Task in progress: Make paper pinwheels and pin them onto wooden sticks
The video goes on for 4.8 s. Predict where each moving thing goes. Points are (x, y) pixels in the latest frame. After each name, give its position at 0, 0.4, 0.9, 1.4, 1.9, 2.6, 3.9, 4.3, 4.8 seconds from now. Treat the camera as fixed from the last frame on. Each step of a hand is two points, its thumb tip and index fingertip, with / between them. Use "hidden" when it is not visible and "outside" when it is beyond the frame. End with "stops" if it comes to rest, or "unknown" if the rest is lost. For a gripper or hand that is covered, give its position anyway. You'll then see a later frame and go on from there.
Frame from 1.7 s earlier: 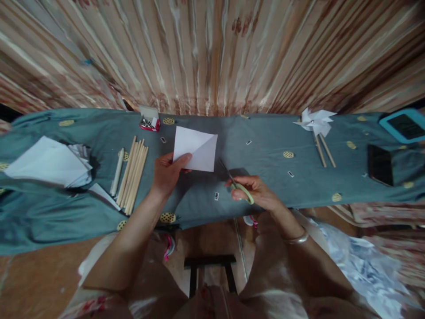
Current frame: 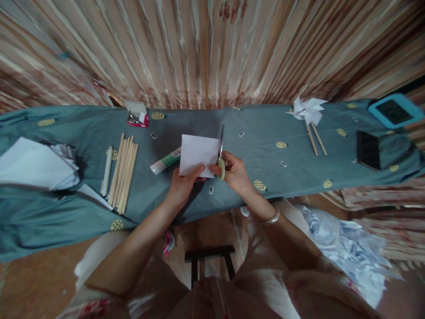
creased white paper square: (199, 157) (186, 148) (181, 145) (186, 147) (187, 148) (186, 148) (191, 151) stops
scissors with light green handles: (220, 156) (219, 164) (214, 183) stops
left hand: (207, 165)/(203, 164) (195, 157)/(189, 154) (190, 152)/(185, 150) (194, 155)/(188, 153) (194, 158)/(189, 155) (193, 158)/(188, 156) (197, 161)/(192, 158) stops
right hand: (206, 169)/(213, 161) (209, 177)/(212, 170) (210, 196)/(209, 192) (208, 196)/(209, 192) stops

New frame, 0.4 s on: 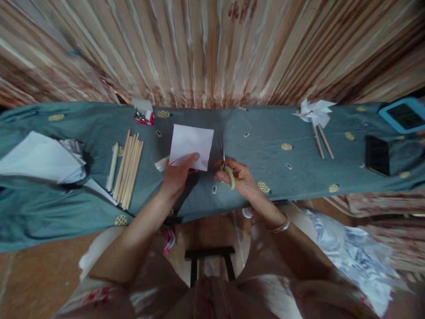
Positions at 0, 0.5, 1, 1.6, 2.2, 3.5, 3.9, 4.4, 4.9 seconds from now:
scissors with light green handles: (224, 164) (218, 182) stops
right hand: (214, 176)/(216, 169) (213, 196)/(213, 191) (212, 195)/(212, 191) stops

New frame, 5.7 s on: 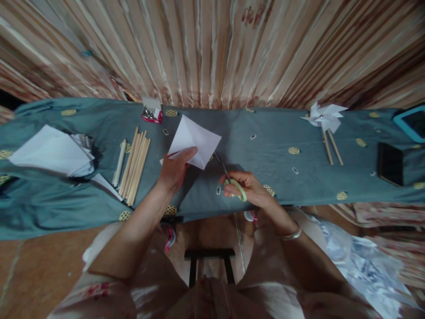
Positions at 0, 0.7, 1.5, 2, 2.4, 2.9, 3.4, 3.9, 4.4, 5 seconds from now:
creased white paper square: (195, 143) (224, 176) (230, 161) (238, 151) (221, 159) (198, 140) (203, 144) stops
scissors with light green handles: (228, 177) (245, 147) (260, 141) (271, 138) (252, 145) (234, 176) (229, 179) stops
left hand: (199, 150)/(195, 147) (221, 180)/(218, 172) (217, 171)/(214, 176) (213, 165)/(210, 166) (218, 160)/(215, 168) (193, 143)/(194, 146) (196, 145)/(199, 148) stops
right hand: (223, 188)/(223, 186) (230, 159)/(233, 150) (242, 148)/(249, 143) (253, 142)/(258, 141) (235, 149)/(241, 147) (232, 182)/(224, 182) (223, 191)/(223, 191) (223, 191)/(225, 193) (222, 193)/(223, 192) (221, 196)/(223, 191)

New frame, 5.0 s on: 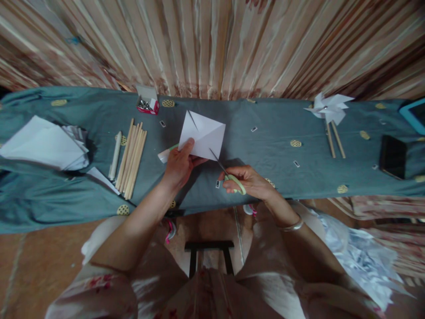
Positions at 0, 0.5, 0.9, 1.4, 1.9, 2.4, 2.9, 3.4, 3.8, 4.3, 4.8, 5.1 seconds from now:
creased white paper square: (202, 136) (205, 139) (206, 139) (206, 139) (207, 140) (208, 141) (208, 141) (207, 140) (203, 138) (197, 131) (210, 146) (218, 158)
scissors with light green handles: (226, 173) (227, 173) (227, 172) (227, 172) (227, 171) (227, 171) (227, 171) (226, 170) (226, 173) (234, 172) (248, 153) (249, 150)
left hand: (195, 138)/(198, 142) (199, 139)/(201, 144) (198, 141)/(202, 144) (200, 142)/(202, 144) (199, 144)/(203, 146) (202, 143)/(204, 147) (201, 143)/(204, 147) (201, 141)/(203, 146) (197, 139)/(200, 143) (191, 134)/(191, 137) (206, 143)/(203, 146) (213, 153)/(209, 157)
right hand: (220, 189)/(223, 185) (220, 188)/(223, 184) (219, 187)/(223, 184) (219, 186)/(222, 183) (218, 187)/(222, 182) (219, 186)/(222, 182) (219, 185)/(223, 183) (218, 183)/(222, 183) (219, 185)/(223, 186) (231, 188)/(232, 184) (241, 158)/(236, 160) (233, 158)/(236, 155)

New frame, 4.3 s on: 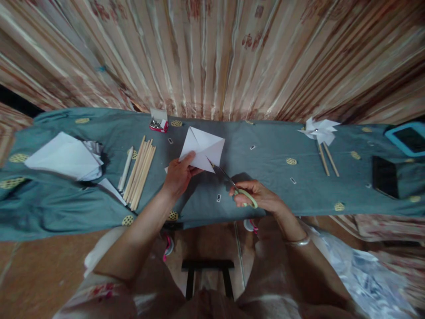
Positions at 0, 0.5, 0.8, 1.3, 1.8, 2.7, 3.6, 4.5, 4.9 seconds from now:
creased white paper square: (202, 149) (214, 163) (220, 174) (216, 169) (214, 160) (203, 150) (205, 153) stops
scissors with light green handles: (235, 187) (247, 170) (249, 168) (239, 168) (233, 168) (224, 186) stops
left hand: (197, 152)/(197, 154) (210, 160)/(207, 163) (215, 169)/(212, 172) (206, 157)/(212, 160) (220, 171)/(219, 172) (202, 157)/(209, 159) (205, 159)/(211, 160) stops
right hand: (232, 202)/(233, 198) (241, 174)/(237, 176) (233, 174)/(237, 171) (225, 178)/(230, 174) (221, 172)/(224, 172) (216, 194)/(219, 197) (216, 193)/(219, 196) (216, 194)/(219, 196) (215, 196)/(220, 196)

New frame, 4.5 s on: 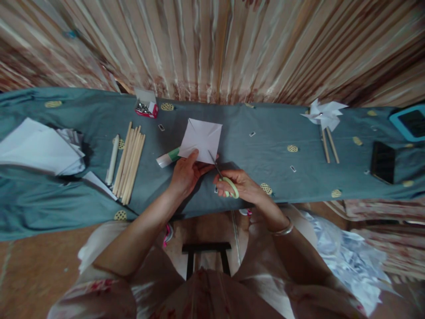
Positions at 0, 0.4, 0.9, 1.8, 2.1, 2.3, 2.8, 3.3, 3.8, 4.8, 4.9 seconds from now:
creased white paper square: (201, 141) (200, 141) (203, 143) (203, 144) (207, 147) (207, 147) (208, 146) (207, 146) (206, 147) (203, 148) (207, 154)
scissors with light green handles: (222, 175) (221, 176) (222, 175) (222, 175) (223, 175) (222, 175) (223, 174) (222, 174) (222, 174) (238, 178) (244, 171)
left hand: (199, 150)/(207, 148) (199, 150)/(207, 148) (202, 151)/(208, 151) (207, 155)/(204, 153) (211, 158)/(207, 156) (211, 157)/(207, 156) (211, 156)/(207, 158) (211, 157)/(207, 156) (210, 157)/(207, 155) (207, 159)/(203, 154) (210, 164)/(207, 161)
right hand: (213, 186)/(216, 187) (212, 188)/(217, 187) (213, 188)/(218, 187) (212, 188)/(217, 188) (213, 186)/(218, 187) (213, 186)/(218, 187) (213, 186)/(218, 187) (213, 187)/(219, 187) (213, 186)/(219, 187) (228, 188)/(235, 181) (236, 180)/(242, 172)

